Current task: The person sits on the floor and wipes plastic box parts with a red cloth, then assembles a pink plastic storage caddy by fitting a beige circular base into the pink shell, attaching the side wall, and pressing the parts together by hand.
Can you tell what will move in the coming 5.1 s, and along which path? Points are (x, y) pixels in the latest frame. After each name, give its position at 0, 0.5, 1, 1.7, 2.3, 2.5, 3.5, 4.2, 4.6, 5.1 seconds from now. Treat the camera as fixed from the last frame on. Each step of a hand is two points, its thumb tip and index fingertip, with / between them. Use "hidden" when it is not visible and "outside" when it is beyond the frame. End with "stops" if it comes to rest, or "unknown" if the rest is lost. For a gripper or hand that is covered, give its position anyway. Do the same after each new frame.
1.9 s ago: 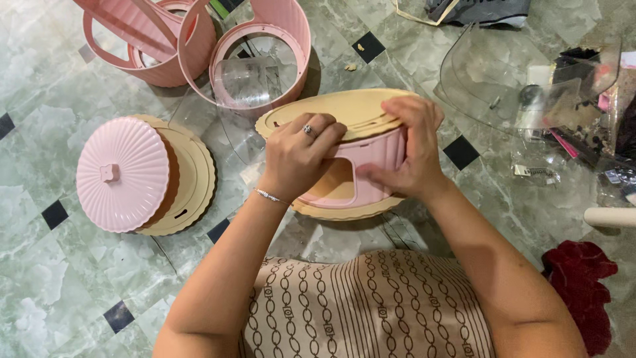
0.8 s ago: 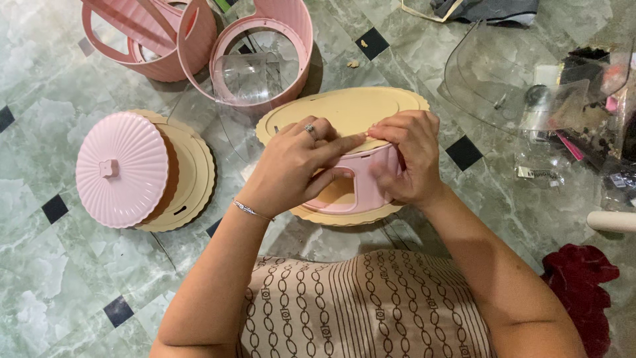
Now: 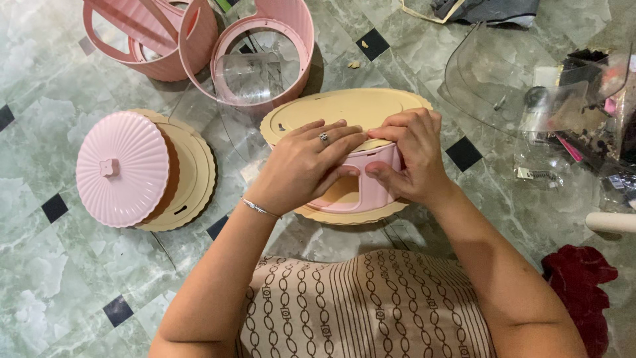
pink caddy tier with beige round plates: (347, 152) (348, 151) (350, 154) (364, 152) (406, 151) (410, 169) (419, 194) (443, 195) (408, 153) (393, 162)
left hand: (357, 175)/(366, 136) (360, 181)/(367, 138) (356, 180)/(367, 147) (319, 133)/(318, 106) (330, 143)/(336, 108) (346, 152)/(349, 122) (340, 203)/(367, 145) (366, 177)/(381, 155) (345, 153)/(358, 136) (327, 152)/(336, 133)
right hand: (362, 170)/(372, 133) (389, 145)/(381, 133) (383, 146)/(382, 147) (421, 141)/(406, 128) (494, 120)/(479, 108) (472, 126)/(457, 118) (497, 156)/(494, 138) (513, 136)/(516, 124) (484, 134)/(488, 105) (437, 183)/(469, 159)

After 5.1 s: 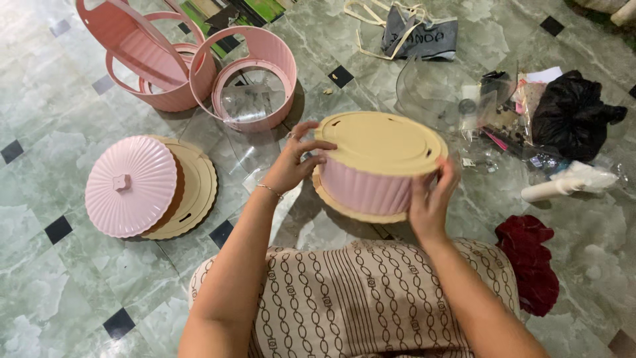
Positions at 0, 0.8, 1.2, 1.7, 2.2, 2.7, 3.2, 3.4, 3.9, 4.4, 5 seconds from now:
pink caddy tier with beige round plates: (378, 165) (368, 158) (377, 177) (378, 180) (370, 181) stops
pink ribbed shell with window opening: (245, 80) (245, 80) (245, 80) (245, 80) (244, 80) (252, 70) (344, 26) (343, 43) (337, 148) (377, 147) (412, 123)
clear curved plastic panel: (245, 109) (245, 109) (245, 109) (245, 109) (245, 118) (214, 149) (201, 151) (222, 161) stops
left hand: (322, 160)/(329, 144) (332, 156)/(312, 133) (343, 161)/(334, 136) (173, 116)/(177, 116) (240, 138)/(239, 135) (189, 178)/(188, 178) (170, 173)/(173, 174) (193, 162)/(189, 163) (201, 128)/(239, 77) (276, 143)/(285, 104) (306, 172)/(310, 161)
right hand: (415, 177)/(437, 156) (340, 190)/(358, 154) (336, 198)/(353, 158) (411, 155)/(409, 168) (275, 124)/(278, 98) (284, 107)/(283, 107) (374, 86)/(372, 83) (390, 107)/(385, 99) (438, 161)/(424, 157) (502, 142)/(503, 98) (494, 125)/(471, 106)

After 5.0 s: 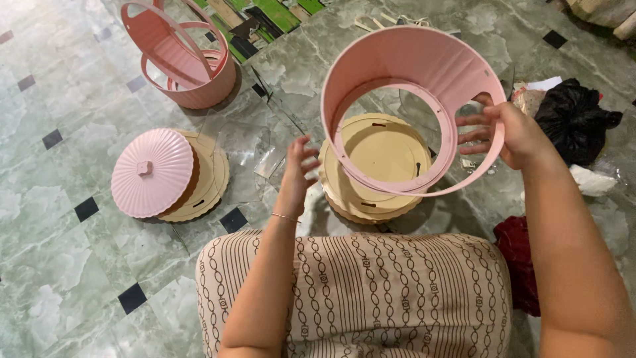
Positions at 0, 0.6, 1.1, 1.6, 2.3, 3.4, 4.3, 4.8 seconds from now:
pink ribbed shell with window opening: (411, 111) (422, 142) (387, 145) (388, 150) (396, 146) (395, 150) (408, 145) (408, 151)
left hand: (310, 153)/(315, 147) (331, 162)/(318, 136) (327, 132)/(331, 129) (326, 143)/(332, 133) (333, 134)/(340, 129) (327, 144)/(335, 136) (348, 141)/(345, 125) (348, 144)/(346, 130)
right hand: (488, 110)/(467, 95) (491, 138)/(478, 123) (456, 152)/(445, 139) (452, 154)/(441, 142) (457, 156)/(441, 145) (464, 159)/(452, 162) (454, 116)/(454, 119) (458, 123)/(468, 128)

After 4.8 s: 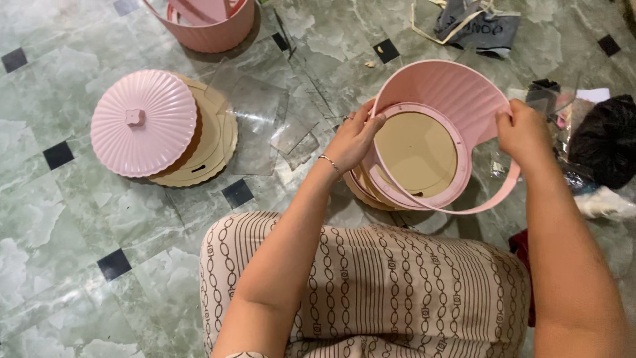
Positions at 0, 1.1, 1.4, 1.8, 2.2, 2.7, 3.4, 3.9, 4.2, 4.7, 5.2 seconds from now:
pink caddy tier with beige round plates: (405, 159) (405, 159) (405, 159) (405, 159) (405, 159) (406, 147) (399, 155) (402, 153) (402, 153) (391, 161) (393, 168)
pink ribbed shell with window opening: (443, 136) (432, 133) (429, 129) (420, 129) (423, 130) (427, 137) (424, 139) (412, 128) (401, 127) (400, 126) (392, 108)
left hand: (380, 118)/(376, 99) (367, 127)/(366, 108) (359, 118)/(362, 101) (354, 105)/(360, 91) (342, 81)/(358, 88) (374, 100)/(380, 99) (364, 102)/(369, 100) (345, 75)/(348, 77) (340, 99)/(346, 91) (408, 146)/(394, 117) (430, 136)/(413, 135)
right hand: (498, 110)/(507, 117) (494, 112)/(504, 113) (492, 113)/(502, 115) (488, 120)/(495, 124) (472, 104)/(514, 61) (390, 77)/(409, 62) (402, 73)/(420, 51) (588, 174)/(600, 166) (491, 178)/(492, 158) (433, 164)/(432, 151) (414, 160)/(424, 148)

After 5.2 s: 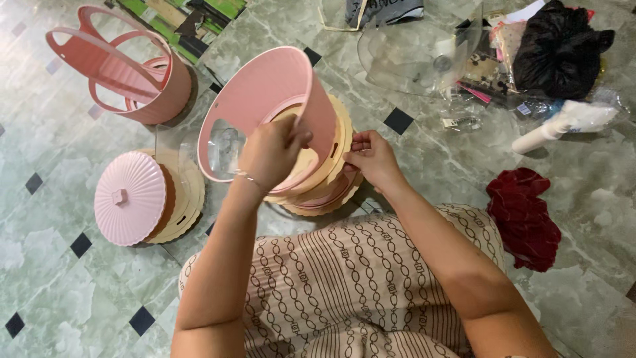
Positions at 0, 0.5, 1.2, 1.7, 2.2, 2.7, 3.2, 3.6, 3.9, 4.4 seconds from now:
pink caddy tier with beige round plates: (316, 169) (300, 162) (322, 153) (322, 153) (334, 160) (343, 159) (340, 163) (336, 154) (338, 145) (334, 122)
pink ribbed shell with window opening: (268, 121) (288, 136) (334, 130) (339, 123) (358, 134) (362, 131) (345, 136) (342, 130) (351, 104) (341, 77)
left hand: (307, 133)/(299, 137) (358, 162)/(344, 166) (342, 188)/(346, 157) (377, 264)/(375, 250) (298, 179)/(281, 152) (299, 167)/(288, 154) (346, 197)/(325, 206) (329, 184)/(314, 190) (309, 158)/(296, 162) (307, 134)/(308, 131)
right hand: (345, 154)/(354, 140) (359, 164)/(359, 143) (401, 135)/(398, 134) (399, 125)/(397, 126) (412, 115)/(407, 118) (413, 109)/(411, 114) (398, 113)/(401, 116) (398, 119)/(398, 124) (402, 120)/(403, 126) (376, 150)/(369, 136)

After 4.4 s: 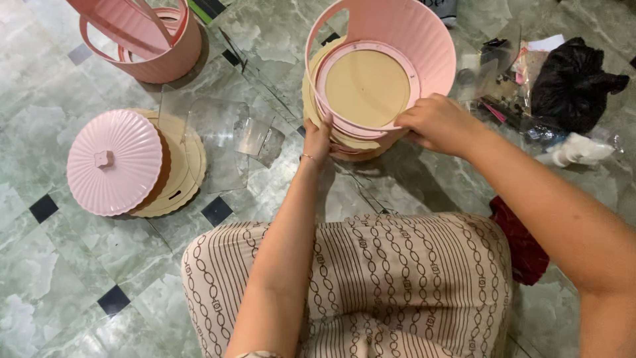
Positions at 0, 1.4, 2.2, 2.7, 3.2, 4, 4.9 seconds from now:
pink caddy tier with beige round plates: (358, 109) (359, 119) (376, 141) (374, 145) (354, 138) (348, 129) (372, 140)
pink ribbed shell with window opening: (380, 65) (401, 65) (409, 76) (414, 79) (411, 88) (394, 90) (399, 113)
left hand: (325, 117)/(322, 115) (322, 105)/(332, 104) (336, 103)/(346, 114) (328, 112)/(339, 110) (315, 117)/(325, 111) (301, 123)/(310, 107) (319, 156)/(339, 155)
right hand: (407, 144)/(402, 129) (382, 99)/(399, 84) (413, 74)/(432, 72) (415, 108)/(401, 88) (384, 139)/(386, 116) (354, 152)/(362, 137) (360, 188)/(364, 174)

